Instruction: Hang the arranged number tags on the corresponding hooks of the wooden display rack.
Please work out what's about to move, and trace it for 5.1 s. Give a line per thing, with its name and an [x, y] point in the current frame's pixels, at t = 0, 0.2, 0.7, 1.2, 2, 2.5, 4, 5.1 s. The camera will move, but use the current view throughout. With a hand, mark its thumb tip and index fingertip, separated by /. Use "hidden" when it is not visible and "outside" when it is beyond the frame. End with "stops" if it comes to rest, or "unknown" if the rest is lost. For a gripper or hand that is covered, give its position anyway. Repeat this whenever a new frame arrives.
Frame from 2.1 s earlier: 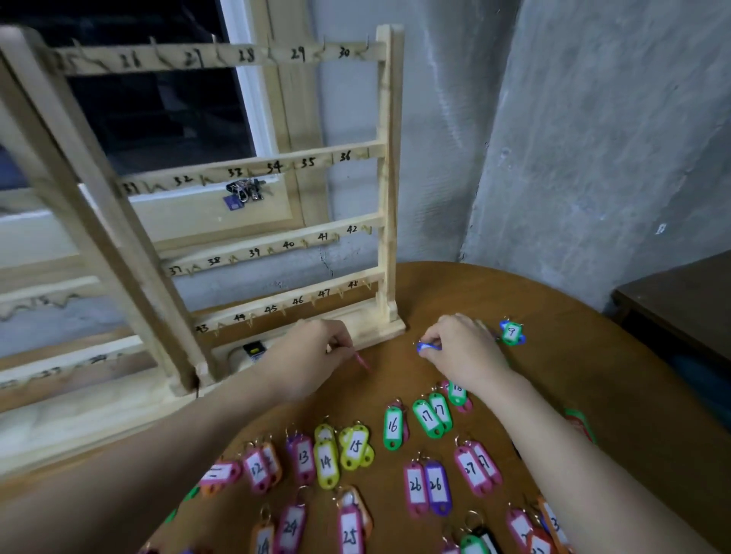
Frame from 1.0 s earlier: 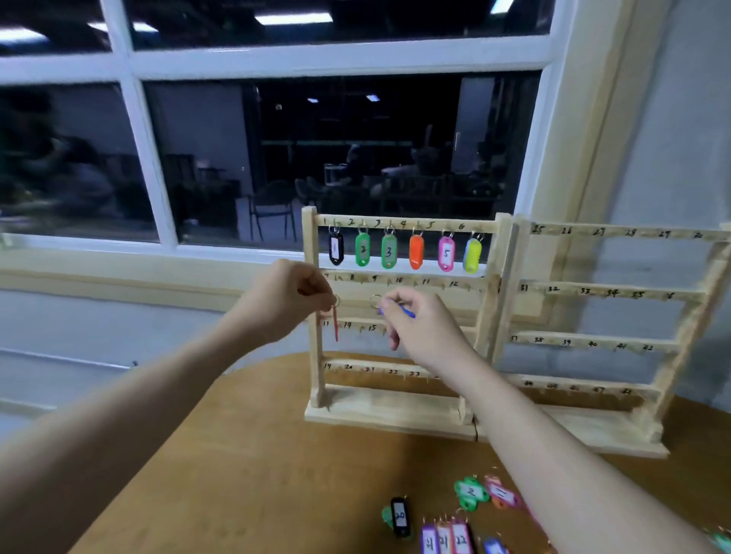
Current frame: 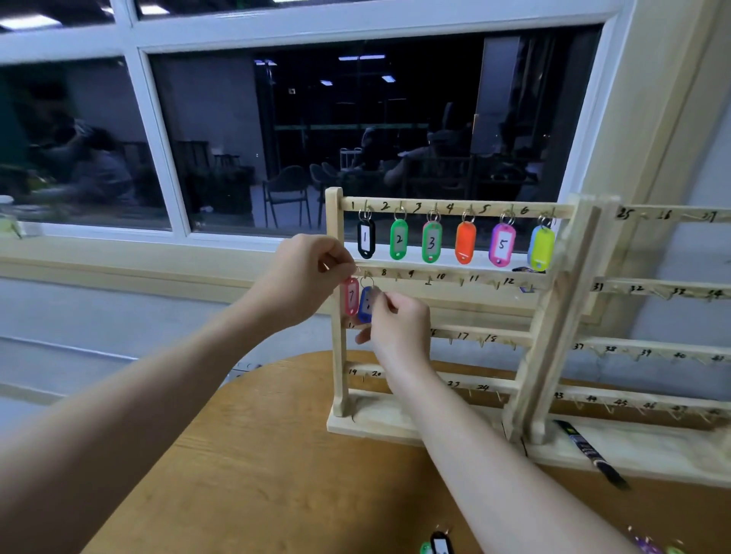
pink number 7 tag: [351, 297] [358, 300] [358, 303] [342, 505] [334, 514] hidden [369, 307] hidden
left hand: [351, 265]/[353, 266] [355, 266]/[358, 274] [354, 274]/[358, 283] [328, 321]/[333, 341] [334, 491]/[334, 477] [342, 525]/[333, 516] [356, 284]/[358, 296] outside
right hand: [384, 297]/[373, 324] [384, 300]/[369, 317] [397, 324]/[389, 332] [498, 370]/[489, 387] [408, 443]/[404, 460] [400, 460]/[393, 471] [424, 434]/[422, 451] outside

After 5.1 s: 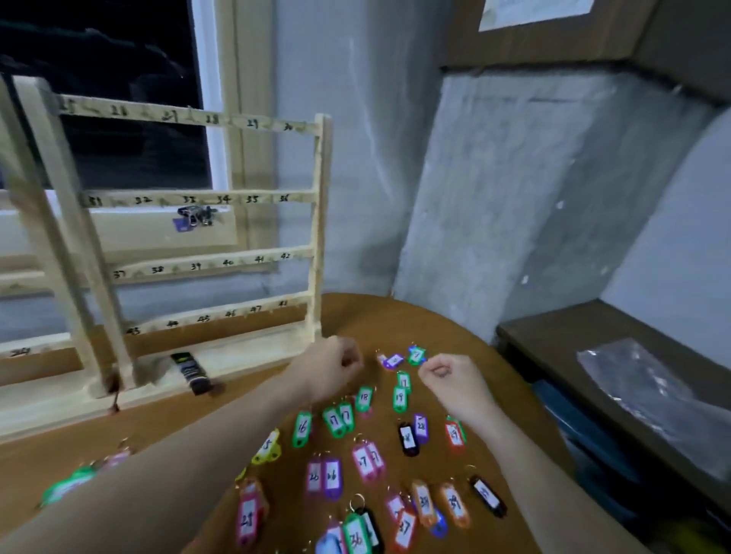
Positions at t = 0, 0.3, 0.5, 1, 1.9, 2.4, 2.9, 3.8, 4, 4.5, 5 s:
orange number 8 tag: [383, 360] [384, 357] [381, 358] hidden hidden [270, 367] outside outside outside outside outside
purple number 8 tag: [393, 362] [395, 359] [394, 360] [383, 357] [383, 357] [334, 333] [6, 389] outside outside outside outside
left hand: [359, 365]/[359, 368] [379, 354]/[387, 338] [372, 353]/[381, 346] [367, 348]/[373, 354] [361, 354]/[363, 360] [249, 343]/[253, 350] outside outside outside outside outside
right hand: [419, 374]/[417, 377] [398, 361]/[401, 357] [385, 362]/[397, 354] [395, 358]/[394, 361] [388, 361]/[392, 358] [345, 336]/[347, 338] [8, 392]/[19, 393] outside outside outside outside

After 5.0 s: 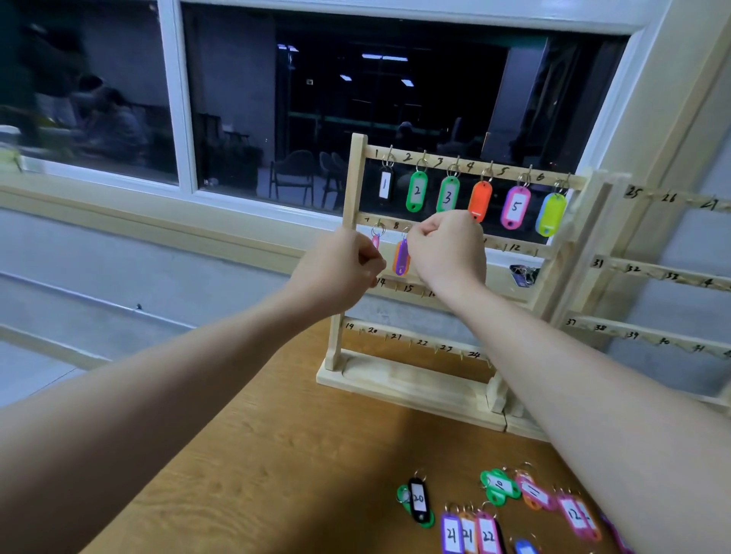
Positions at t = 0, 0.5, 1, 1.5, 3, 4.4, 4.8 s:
blue number 9 tag: outside outside outside outside outside [438, 257] [435, 256]
green number 9 tag: outside outside outside outside outside [490, 299] [473, 286]
left hand: [378, 258]/[378, 271] [379, 330]/[380, 342] [464, 465]/[469, 472] [644, 521]/[642, 524] outside [432, 218]/[436, 238] [433, 214]/[428, 238]
right hand: [425, 233]/[418, 253] [443, 310]/[439, 329] [578, 488]/[583, 518] outside outside [496, 287]/[479, 317] [473, 270]/[459, 290]

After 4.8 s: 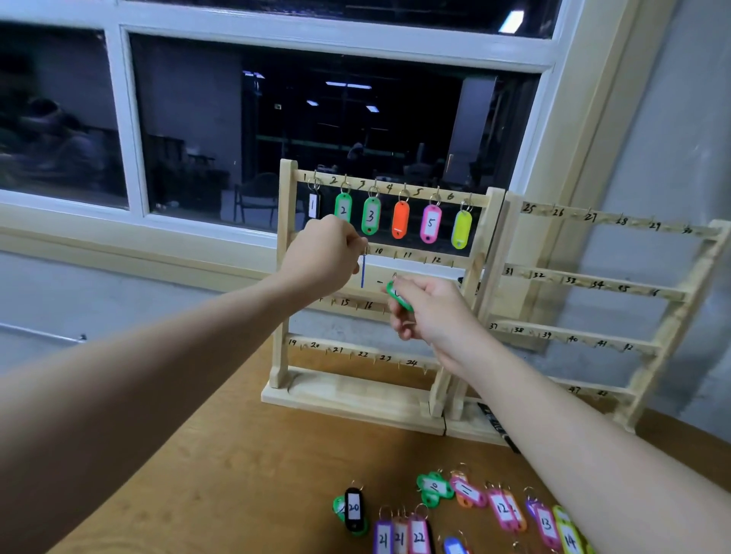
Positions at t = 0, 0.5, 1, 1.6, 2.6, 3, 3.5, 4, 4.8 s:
green number 9 tag: [399, 297] [389, 264] [385, 258] [364, 279] stops
green number 10 tag: [435, 485] [435, 485] [435, 485] [435, 485] [433, 486] [423, 479] [412, 429] [377, 297] [386, 277]
green number 10 tag: [429, 498] [429, 498] [429, 498] [429, 498] [429, 498] [427, 499] [427, 449] [435, 361] [419, 278]
left hand: [359, 232]/[357, 254] [344, 252]/[334, 279] [338, 279]/[330, 300] [337, 394]/[336, 407] [361, 455]/[365, 463] [405, 480]/[405, 474] [397, 425]/[392, 436] [388, 270]/[390, 275] [385, 243]/[379, 266]
right hand: [395, 282]/[383, 301] [381, 258]/[371, 272] [374, 251]/[364, 270] [378, 381]/[379, 402] [431, 476]/[436, 481] [421, 464]/[428, 473] [431, 417]/[436, 431] [427, 328]/[435, 347] [444, 251]/[433, 258]

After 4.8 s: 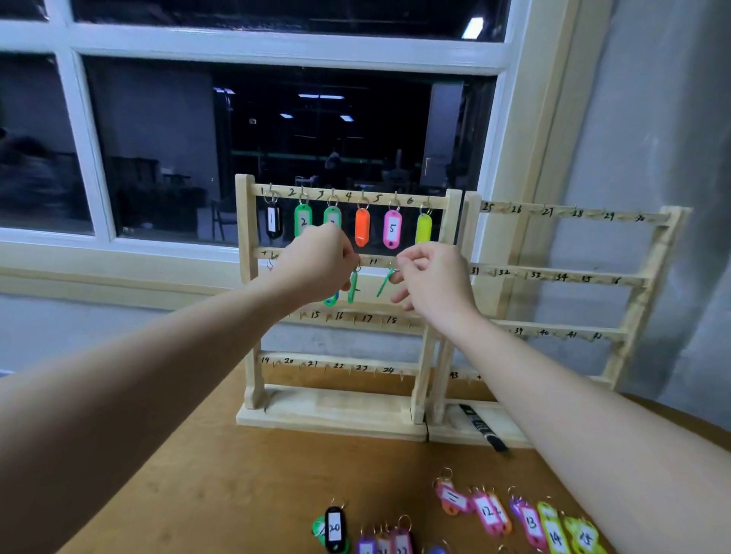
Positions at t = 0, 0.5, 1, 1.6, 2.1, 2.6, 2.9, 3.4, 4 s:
green number 10 tag: [385, 284] [382, 282] [355, 284] [357, 290] stops
pink number 11 tag: [453, 498] [453, 498] [453, 498] [453, 498] [453, 498] [447, 501] [448, 500] [463, 454] [391, 297]
orange number 11 tag: [450, 507] [450, 507] [450, 507] [450, 507] [450, 507] [450, 507] [432, 491] [401, 463] [363, 342]
left hand: [349, 252]/[345, 276] [346, 265]/[336, 294] [324, 273]/[311, 301] [349, 320]/[337, 343] [423, 465]/[434, 463] [436, 467]/[443, 473] [431, 472]/[446, 478] [401, 444]/[402, 449] [354, 312]/[353, 322]
right hand: [407, 256]/[396, 264] [405, 256]/[392, 267] [376, 256]/[362, 268] [398, 323]/[391, 334] [463, 489]/[471, 492] [448, 478]/[447, 494] [430, 503]/[437, 496] [454, 448]/[451, 459] [398, 285]/[385, 303]

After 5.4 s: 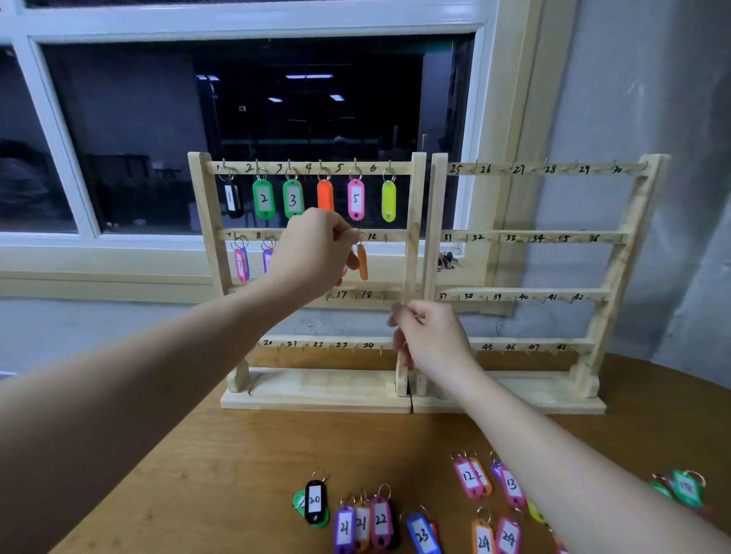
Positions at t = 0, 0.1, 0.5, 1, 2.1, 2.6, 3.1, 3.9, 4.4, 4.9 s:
pink number 12 tag: [467, 476] [467, 476] [467, 476] [467, 476] [460, 466] [445, 461] [405, 373] [381, 257] [381, 260] [387, 259]
orange number 12 tag: [481, 476] [481, 476] [481, 476] hidden [485, 485] [473, 473] [478, 404] [427, 307] [401, 256] hidden
left hand: [351, 225]/[354, 248] [351, 226]/[352, 250] [338, 240]/[337, 268] [436, 452]/[432, 428] [446, 444]/[451, 456] [439, 428]/[441, 448] [401, 347]/[403, 360] [369, 220]/[376, 246] [371, 223]/[367, 255] [365, 237]/[363, 270]
right hand: [399, 304]/[390, 329] [411, 318]/[405, 346] [445, 360]/[445, 390] [458, 465]/[478, 460] [480, 483]/[487, 462] [472, 468]/[481, 470] [462, 392]/[463, 409] [421, 249]/[409, 268] [409, 233]/[398, 248] [396, 227]/[386, 245]

